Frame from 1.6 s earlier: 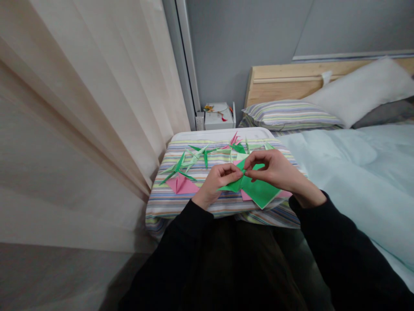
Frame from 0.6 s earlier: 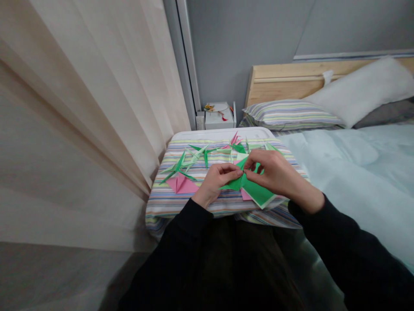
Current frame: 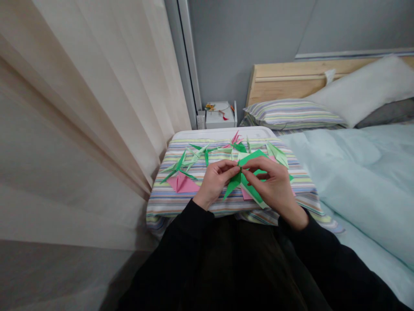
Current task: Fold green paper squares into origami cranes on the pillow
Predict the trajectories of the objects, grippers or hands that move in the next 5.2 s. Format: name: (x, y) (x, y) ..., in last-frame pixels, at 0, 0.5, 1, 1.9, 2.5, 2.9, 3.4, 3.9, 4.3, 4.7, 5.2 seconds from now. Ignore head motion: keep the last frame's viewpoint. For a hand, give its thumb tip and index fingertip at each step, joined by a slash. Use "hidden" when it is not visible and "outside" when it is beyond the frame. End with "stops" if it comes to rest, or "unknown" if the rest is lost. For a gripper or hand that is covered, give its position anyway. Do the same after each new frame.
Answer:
dark green origami crane: (234, 182) (233, 184) (233, 181) (235, 182) (235, 183) (234, 189) (236, 186) (234, 186) (232, 186) (239, 181) (241, 165)
left hand: (244, 168)/(238, 169) (242, 170)/(238, 169) (240, 169)/(236, 170) (239, 167)/(234, 169) (236, 167)/(232, 168) (231, 163)/(230, 165) (238, 168)/(234, 168) (233, 166)/(231, 166) (229, 163)/(227, 165) (226, 159)/(230, 162) (242, 172)/(237, 163)
right hand: (245, 172)/(242, 171) (238, 172)/(241, 171) (241, 170)/(247, 168) (236, 172)/(239, 174) (234, 174)/(238, 177) (234, 179)/(235, 183) (237, 174)/(238, 177) (230, 177)/(236, 180) (227, 180)/(234, 185) (237, 169)/(244, 175) (238, 158)/(243, 163)

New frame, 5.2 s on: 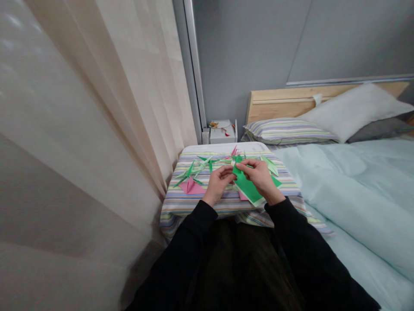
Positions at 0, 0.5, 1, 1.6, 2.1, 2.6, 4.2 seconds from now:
dark green origami crane: (238, 170) (236, 168) (235, 166) (235, 168) (236, 167) (239, 169) (226, 169)
left hand: (238, 176)/(235, 170) (238, 173)/(231, 169) (239, 174)/(233, 170) (240, 176)/(232, 175) (239, 174)/(231, 170) (238, 173)/(236, 174) (210, 169)/(213, 170)
right hand: (235, 164)/(239, 169) (241, 166)/(241, 170) (238, 173)/(239, 174) (237, 172)/(238, 176) (237, 170)/(240, 175) (243, 171)/(243, 171) (261, 166)/(260, 171)

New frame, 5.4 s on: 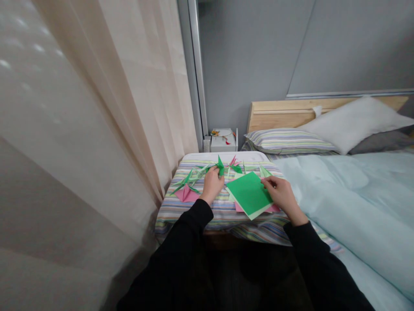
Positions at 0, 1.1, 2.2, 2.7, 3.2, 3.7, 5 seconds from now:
pale green partly folded origami paper: (266, 175) (279, 162) (230, 185) (232, 192) (232, 192) (230, 185) (230, 192)
left hand: (222, 176)/(225, 176) (248, 185)/(250, 183) (235, 185)/(233, 181) (232, 182)/(226, 189) (234, 180)/(222, 194) (226, 174)/(220, 183) (222, 175)/(219, 183)
right hand: (262, 180)/(261, 185) (289, 167)/(285, 168) (241, 185)/(239, 186) (231, 192)/(240, 200) (233, 189)/(235, 193) (241, 188)/(245, 181) (238, 196)/(238, 198)

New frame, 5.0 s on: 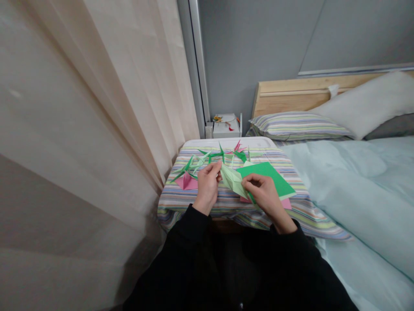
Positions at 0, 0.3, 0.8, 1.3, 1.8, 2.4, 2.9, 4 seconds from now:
pale green partly folded origami paper: (233, 180) (237, 174) (242, 167) (245, 176) (239, 176) (244, 169) (246, 186) (244, 190)
left hand: (224, 161)/(222, 171) (231, 169)/(224, 172) (248, 181)/(242, 181) (248, 188)/(244, 191) (244, 187)/(240, 188) (242, 173)/(236, 176) (245, 182)/(237, 182) (243, 176)/(238, 174)
right hand: (243, 184)/(242, 186) (252, 171)/(250, 174) (240, 173)/(246, 181) (247, 183)/(244, 184) (245, 179)/(253, 175) (245, 177)/(250, 175) (242, 184)/(244, 187) (239, 186)/(243, 191)

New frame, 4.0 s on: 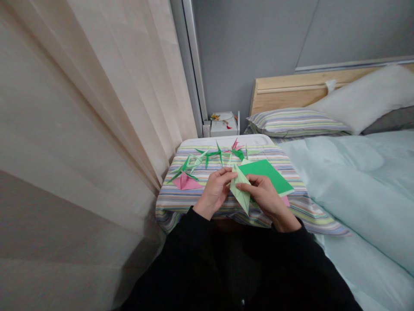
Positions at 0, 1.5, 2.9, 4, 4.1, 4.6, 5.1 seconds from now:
pale green partly folded origami paper: (241, 188) (237, 198) (238, 167) (241, 170) stops
left hand: (240, 175)/(235, 173) (243, 180)/(240, 184) (241, 174)/(237, 173) (245, 175)/(235, 176) (245, 174)/(235, 176) (248, 175)/(236, 177) (245, 171)/(231, 172)
right hand: (236, 185)/(240, 190) (240, 178)/(243, 181) (246, 182)/(246, 174) (246, 177)/(249, 181) (246, 177)/(250, 181) (247, 176)/(251, 181) (246, 173)/(255, 177)

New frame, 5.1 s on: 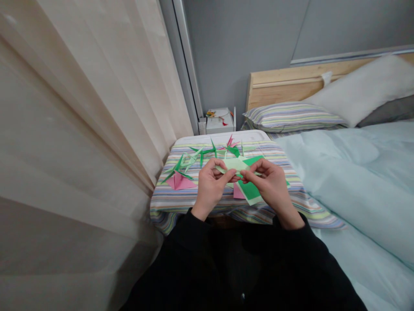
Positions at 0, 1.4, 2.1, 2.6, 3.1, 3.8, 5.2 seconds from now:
pale green partly folded origami paper: (234, 167) (239, 162) (240, 182) (243, 185) (239, 187) (237, 189) (234, 184)
left hand: (238, 169)/(224, 170) (234, 166)/(228, 167) (241, 172)/(237, 175) (242, 174)/(238, 174) (244, 169)/(235, 178) (237, 172)/(229, 168) (235, 169)/(231, 179)
right hand: (240, 171)/(249, 175) (239, 169)/(244, 170) (240, 174)/(240, 179) (239, 177)/(241, 181) (237, 178)/(239, 183) (236, 182)/(238, 186) (235, 178)/(236, 183)

